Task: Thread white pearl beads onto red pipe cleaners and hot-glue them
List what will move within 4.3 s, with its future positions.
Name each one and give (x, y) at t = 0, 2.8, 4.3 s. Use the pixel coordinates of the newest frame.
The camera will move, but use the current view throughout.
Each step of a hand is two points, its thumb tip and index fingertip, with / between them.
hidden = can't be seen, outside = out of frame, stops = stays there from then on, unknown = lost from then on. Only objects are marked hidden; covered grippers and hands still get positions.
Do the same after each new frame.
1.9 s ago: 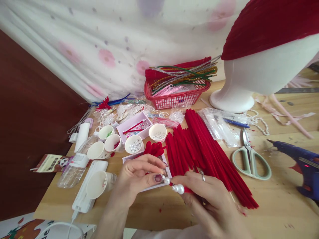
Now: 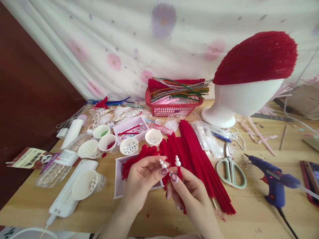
left hand: (168, 168)/(164, 159) (166, 159)/(170, 161) (178, 170)/(183, 170)

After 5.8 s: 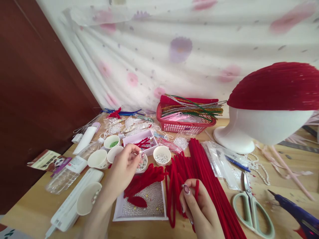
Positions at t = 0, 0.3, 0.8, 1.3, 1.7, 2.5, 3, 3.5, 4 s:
bent red pipe cleaner: (196, 191) (189, 189) (194, 199) (196, 208) (193, 209) (165, 206) (163, 222) (165, 220) (166, 221)
large white pearl bead: hidden (147, 170) (156, 180) (159, 184) (162, 193) (156, 202) (153, 216) (156, 215) (158, 215)
large white pearl bead: hidden hidden hidden hidden hidden hidden (156, 182) (160, 187) (160, 188)
left hand: (141, 156)/(140, 156) (152, 169)/(151, 174) (159, 181)/(161, 178) (162, 185)/(163, 181) (164, 191)/(169, 192) (152, 178)/(153, 166) (159, 179)/(159, 179) (161, 182)/(164, 181) (164, 186)/(165, 184)
right hand: (185, 187)/(181, 191) (173, 189)/(170, 194) (174, 194)/(170, 206) (172, 195)/(170, 214) (170, 197)/(170, 219) (164, 198)/(162, 215) (158, 194)/(158, 217) (163, 195)/(159, 215) (161, 196)/(162, 216)

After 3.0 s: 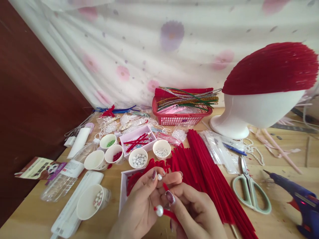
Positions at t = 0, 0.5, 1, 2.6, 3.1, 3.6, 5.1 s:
bent red pipe cleaner: (170, 215) (173, 213) (174, 214) hidden (207, 191) (198, 195) (194, 200)
large white pearl bead: (159, 210) (163, 209) (164, 208) hidden (194, 183) (177, 185) (170, 189)
large white pearl bead: (159, 177) (165, 181) (165, 182) hidden (205, 182) (195, 184) (190, 189)
left hand: (162, 173)/(162, 172) (164, 175)/(167, 175) (168, 179)/(169, 177) (169, 153)/(166, 146) (172, 150)/(170, 145) (166, 172)/(155, 185) (164, 174)/(158, 202)

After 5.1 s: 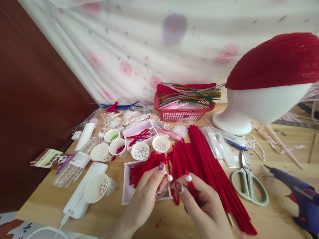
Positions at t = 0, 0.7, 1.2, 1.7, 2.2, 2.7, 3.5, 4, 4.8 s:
bent red pipe cleaner: (192, 188) (190, 188) (188, 183) (185, 183) (180, 176) (163, 202) (163, 198) (163, 199) (163, 194)
large white pearl bead: (170, 178) (170, 178) (172, 177) (169, 175) (165, 172) (154, 200) (154, 195) (155, 196) (155, 189)
large white pearl bead: (189, 178) (187, 179) (185, 174) (182, 174) (178, 167) (159, 183) (159, 180) (160, 180) (163, 177)
left hand: (164, 164)/(158, 188) (171, 168)/(165, 179) (169, 170)/(169, 175) (168, 169)/(167, 176) (162, 165)/(160, 171) (151, 159)/(157, 154) (156, 167)/(161, 155) (158, 166)/(163, 155) (161, 169)/(163, 172)
right hand: (178, 181)/(175, 194) (176, 184)/(177, 199) (175, 179)/(179, 197) (173, 180)/(171, 190) (173, 175)/(170, 185) (162, 190)/(161, 216) (162, 187)/(164, 207) (162, 187)/(165, 208) (164, 183)/(160, 201)

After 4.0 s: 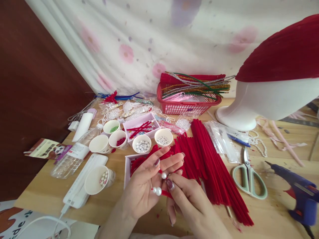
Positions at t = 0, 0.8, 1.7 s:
bent red pipe cleaner: (167, 194) (168, 190) (181, 177)
large white pearl bead: (159, 191) (159, 184) (170, 170)
large white pearl bead: (164, 175) (168, 173) (178, 168)
left hand: (163, 161)/(168, 150) (167, 165)/(168, 168) (170, 170)/(166, 161)
right hand: (166, 183)/(169, 203) (169, 179)/(164, 196) (171, 176)/(174, 192)

